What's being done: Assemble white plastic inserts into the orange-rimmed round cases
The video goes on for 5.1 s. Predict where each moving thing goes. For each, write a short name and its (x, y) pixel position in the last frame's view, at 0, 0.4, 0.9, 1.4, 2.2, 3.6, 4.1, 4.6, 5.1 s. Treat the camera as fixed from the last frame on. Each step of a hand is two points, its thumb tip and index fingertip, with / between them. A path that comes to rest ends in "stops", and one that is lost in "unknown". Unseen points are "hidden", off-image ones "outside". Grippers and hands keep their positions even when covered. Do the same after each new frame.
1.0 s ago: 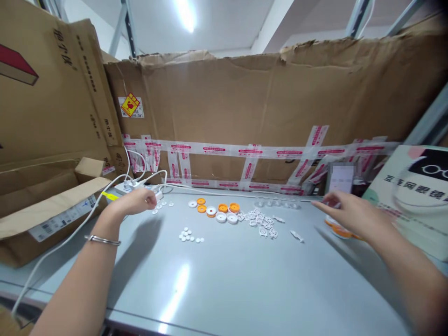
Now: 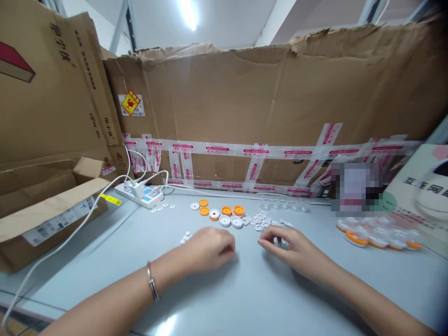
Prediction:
left hand: (232, 254)/(232, 257) (189, 205)/(192, 204) (175, 208)/(176, 209) (174, 208)/(176, 210) (171, 205)/(171, 201) (152, 211)/(155, 212) (156, 226)/(158, 226) (160, 233)/(162, 234) (183, 222)/(185, 222)
right hand: (261, 240)/(263, 248) (264, 239)/(265, 248) (265, 242)/(267, 251) (265, 240)/(267, 250) (268, 240)/(270, 249) (267, 239)/(269, 247) (266, 238)/(268, 248) (264, 240)/(267, 249) (256, 253)/(257, 254)

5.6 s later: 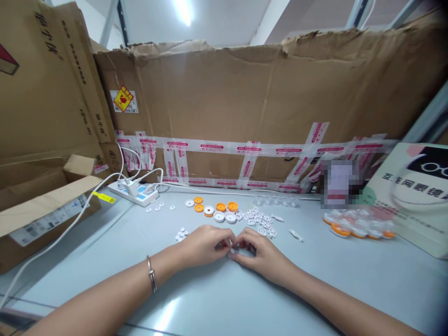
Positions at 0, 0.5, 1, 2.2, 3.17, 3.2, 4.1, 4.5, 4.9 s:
orange round case: (199, 208) (199, 208) (200, 208) (231, 247) (231, 250) (231, 250) (235, 245) (236, 243) (235, 241)
left hand: (227, 250)/(234, 251) (221, 234)/(228, 235) (192, 211)/(197, 216) (221, 247)/(229, 252) (228, 244)/(233, 249) (228, 245)/(232, 250) (235, 248)/(231, 254) (233, 251)/(233, 254) (226, 240)/(237, 239)
right hand: (233, 254)/(232, 251) (233, 253)/(235, 253) (234, 250)/(235, 255) (242, 239)/(241, 244) (230, 256)/(229, 254) (230, 256)/(230, 255) (232, 255)/(229, 255) (237, 249)/(228, 246) (234, 245)/(229, 241)

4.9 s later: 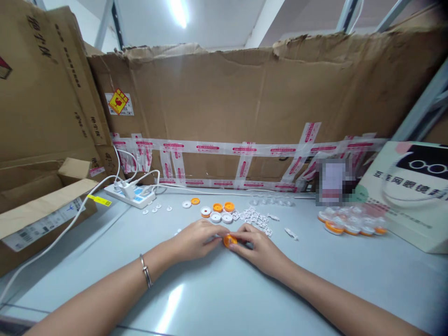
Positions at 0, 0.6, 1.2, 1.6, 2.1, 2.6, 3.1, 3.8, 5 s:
left hand: (221, 240)/(232, 239) (224, 242)/(232, 243) (222, 242)/(232, 245) (222, 245)/(232, 245) (221, 245)/(233, 246) (219, 246)/(228, 249) (194, 240)/(197, 236) (197, 242)/(198, 240) (219, 251)/(226, 253)

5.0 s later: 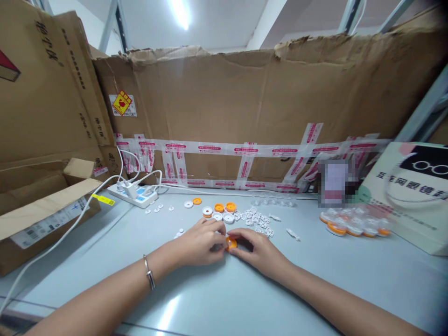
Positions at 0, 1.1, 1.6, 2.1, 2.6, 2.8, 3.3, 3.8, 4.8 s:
left hand: (222, 250)/(228, 252) (194, 232)/(197, 237) (232, 240)/(234, 249) (225, 247)/(232, 248) (224, 249)/(232, 249) (223, 249)/(230, 250) (225, 248)/(231, 250) (210, 216)/(213, 207) (210, 214)/(211, 215)
right hand: (232, 249)/(227, 240) (235, 241)/(230, 233) (244, 247)/(226, 244) (236, 240)/(230, 245) (235, 245)/(231, 249) (236, 246)/(231, 250) (234, 250)/(230, 244) (231, 244)/(236, 233) (231, 242)/(236, 233)

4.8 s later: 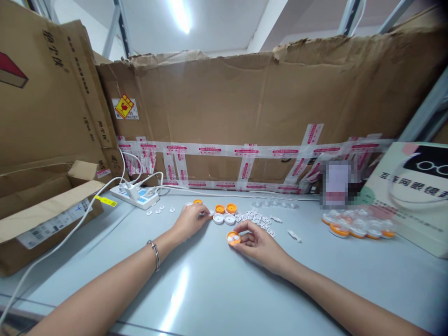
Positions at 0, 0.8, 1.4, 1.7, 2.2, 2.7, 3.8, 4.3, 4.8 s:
orange round case: (234, 239) (235, 235) (236, 236) (236, 237) (238, 237) (237, 239) (237, 229) (238, 235) (238, 240)
white round cover: (218, 219) (228, 224) (231, 232) (232, 235) (234, 237) (234, 236) (234, 232) (234, 234) (237, 236)
left hand: (210, 215)/(211, 217) (229, 229)/(223, 224) (231, 238)/(238, 228) (230, 242)/(239, 231) (233, 244)/(240, 234) (236, 239)/(236, 236) (234, 239)/(236, 233) (238, 242)/(238, 233) (233, 229)/(236, 239)
right hand: (231, 243)/(236, 234) (232, 239)/(239, 231) (233, 241)/(239, 233) (233, 243)/(238, 234) (234, 240)/(242, 230) (233, 245)/(238, 230) (240, 231)/(233, 230) stops

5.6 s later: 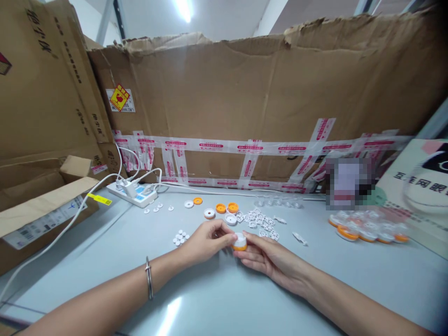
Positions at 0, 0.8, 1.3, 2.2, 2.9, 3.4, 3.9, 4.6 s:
orange round case: (240, 246) (238, 248) (237, 252) (237, 247) (237, 258) (237, 265) stops
white round cover: (239, 240) (236, 242) (234, 247) (213, 240) hidden hidden hidden hidden
small white disc insert: hidden hidden hidden (241, 250) (238, 262) (239, 269) stops
left hand: (239, 237)/(233, 241) (234, 241)/(241, 237) (235, 252)/(239, 244) (219, 246)/(224, 238) (232, 254)/(237, 257) (232, 264)/(234, 266) (231, 259)/(233, 267) (234, 260)/(234, 268)
right hand: (241, 233)/(238, 239) (237, 251)/(235, 242) (233, 259)/(227, 248) (234, 258)/(237, 243) (235, 275)/(240, 252) (238, 284)/(237, 258) (239, 288)/(237, 260) (238, 290)/(237, 260)

